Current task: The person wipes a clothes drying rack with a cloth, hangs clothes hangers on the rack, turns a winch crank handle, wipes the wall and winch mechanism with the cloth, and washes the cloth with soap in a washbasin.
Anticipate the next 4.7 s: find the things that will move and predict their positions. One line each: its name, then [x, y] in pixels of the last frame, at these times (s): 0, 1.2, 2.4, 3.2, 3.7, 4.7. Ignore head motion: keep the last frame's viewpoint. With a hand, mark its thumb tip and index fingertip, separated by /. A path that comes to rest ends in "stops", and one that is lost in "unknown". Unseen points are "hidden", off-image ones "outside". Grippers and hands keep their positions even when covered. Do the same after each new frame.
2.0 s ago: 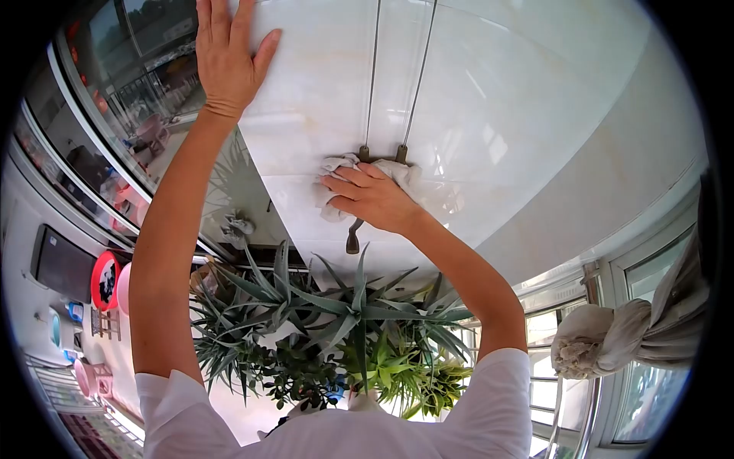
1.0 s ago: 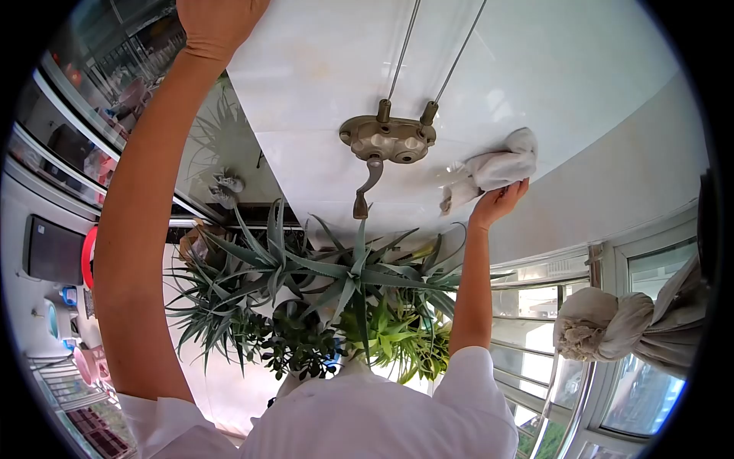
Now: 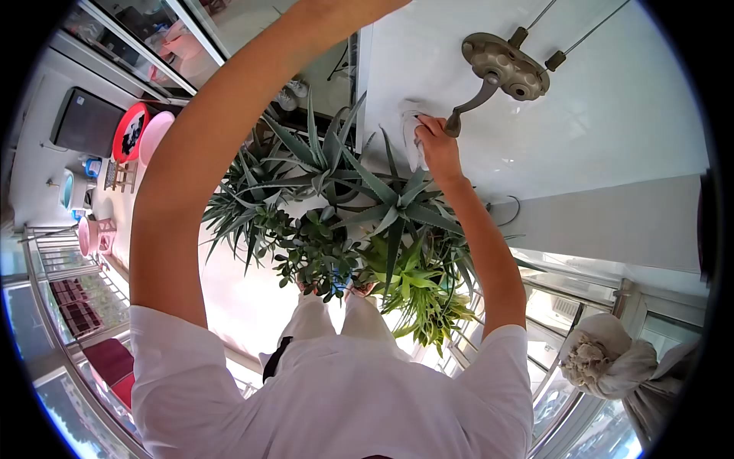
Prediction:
white cleaning cloth: [413, 135] [414, 250] [340, 301] [153, 343] [113, 311] [55, 243]
left hand: outside [372, 292]/[370, 282] [323, 295]/[347, 294] [140, 344]/[143, 338] [103, 314]/[106, 309] [51, 247]/[53, 246]
right hand: [425, 139]/[419, 131] [421, 261]/[424, 245] [348, 316]/[342, 294] [196, 327]/[192, 320] [209, 265]/[212, 264] [98, 192]/[100, 192]

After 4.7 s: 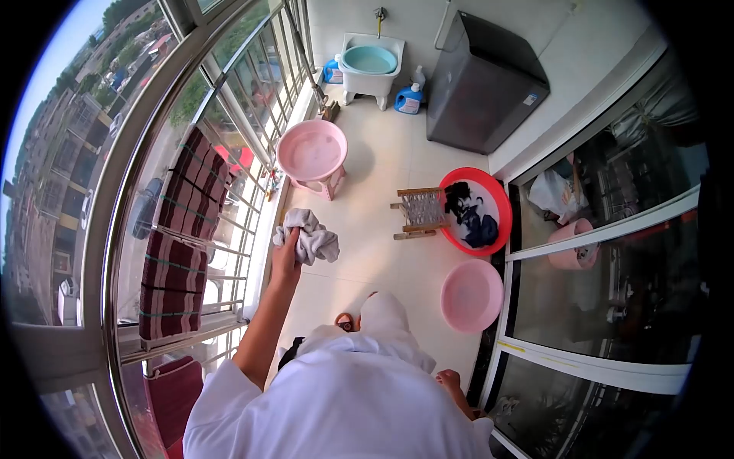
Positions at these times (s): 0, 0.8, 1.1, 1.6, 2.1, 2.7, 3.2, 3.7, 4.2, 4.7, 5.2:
white cleaning cloth: [309, 236] [369, 44] [375, 37] [365, 49] [368, 64] [361, 35] [363, 59] [365, 34] [365, 55] [369, 58] [370, 52]
left hand: [294, 229]/[297, 225] [366, 39]/[370, 47] [362, 31]/[366, 37] [366, 56]/[359, 52] [363, 71]/[364, 71] [363, 38]/[361, 35] [364, 55]/[358, 52] [367, 48]/[372, 51] [375, 56]/[368, 55] [363, 59]/[367, 70] [364, 52]/[368, 54]
right hand: [437, 373]/[437, 374] [378, 46]/[377, 38] [387, 37]/[386, 40] [380, 53]/[378, 50] [374, 70]/[368, 66] [368, 36]/[367, 35] [375, 60]/[369, 56] [373, 38]/[369, 34] [369, 56]/[370, 56] [370, 56]/[366, 51] [368, 50]/[372, 53]

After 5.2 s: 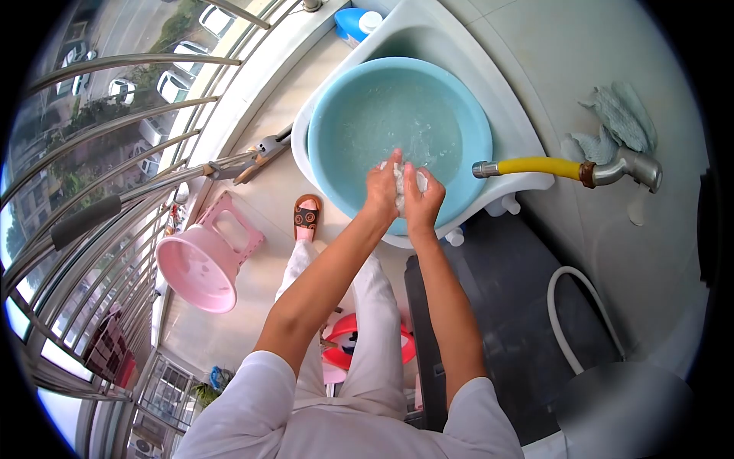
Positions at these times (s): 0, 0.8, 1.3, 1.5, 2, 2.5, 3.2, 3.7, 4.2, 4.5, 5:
white cleaning cloth: [401, 186] [394, 194] [411, 186] [426, 178] [468, 208] [420, 200] [296, 357] [213, 376] [185, 363] [185, 344] [181, 327]
left hand: [398, 149]/[404, 163] [391, 158]/[402, 164] [421, 163]/[426, 182] [447, 167]/[434, 196] [494, 211]/[461, 225] [424, 167]/[412, 141] [288, 360]/[301, 358] [213, 370]/[218, 361] [183, 365]/[186, 356] [183, 347]/[186, 338] [180, 332]/[183, 324]
right hand: [405, 166]/[412, 180] [399, 209]/[401, 186] [433, 188]/[410, 182] [427, 185]/[415, 179] [451, 202]/[433, 191] [455, 206]/[444, 195] [316, 357]/[305, 353] [222, 388]/[213, 380] [183, 351]/[183, 347] [184, 296]/[182, 291] [195, 251]/[188, 248]

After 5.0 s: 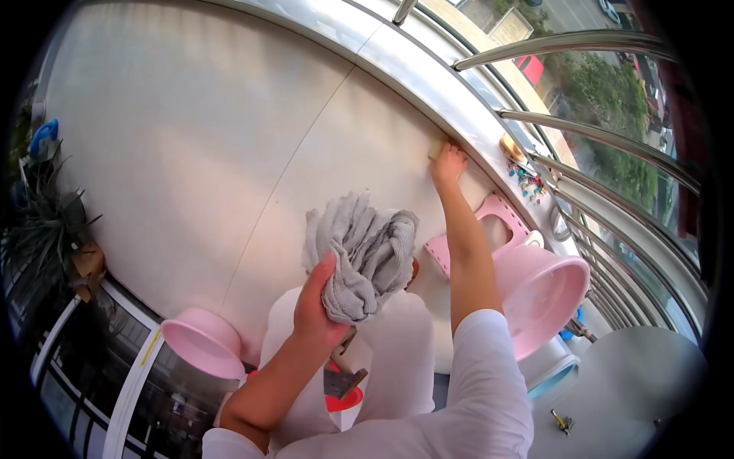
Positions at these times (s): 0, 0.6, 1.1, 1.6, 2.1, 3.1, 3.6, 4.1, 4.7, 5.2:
white cleaning cloth: [359, 255] [387, 310] hidden hidden outside [555, 410] [562, 415] [568, 436] outside outside
yellow soap bar: [437, 150] [485, 302] hidden hidden hidden [535, 381] [561, 416] [572, 455] hidden hidden
left hand: [326, 253]/[348, 234] [364, 315]/[377, 288] unknown
right hand: [438, 160]/[446, 146] [456, 303]/[463, 273] unknown

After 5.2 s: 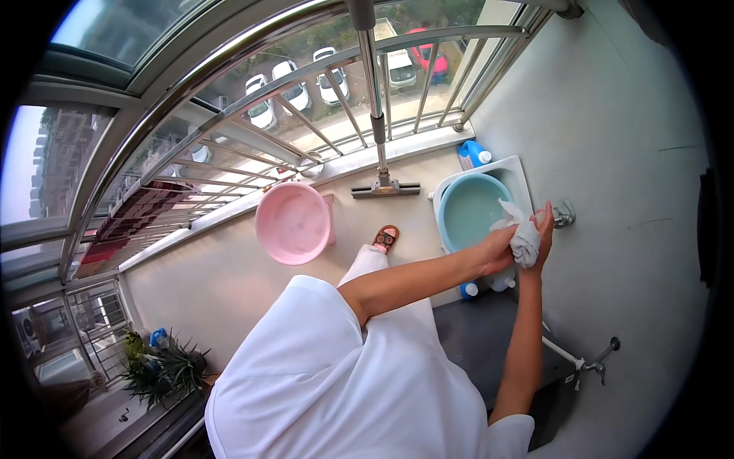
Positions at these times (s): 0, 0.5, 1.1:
white cleaning cloth: [521, 235] [552, 252] [551, 263]
left hand: [523, 216]/[535, 223] [550, 216]/[562, 234] [565, 233]/[575, 251]
right hand: [530, 217]/[542, 203] [567, 221]/[588, 211] [574, 238]/[597, 233]

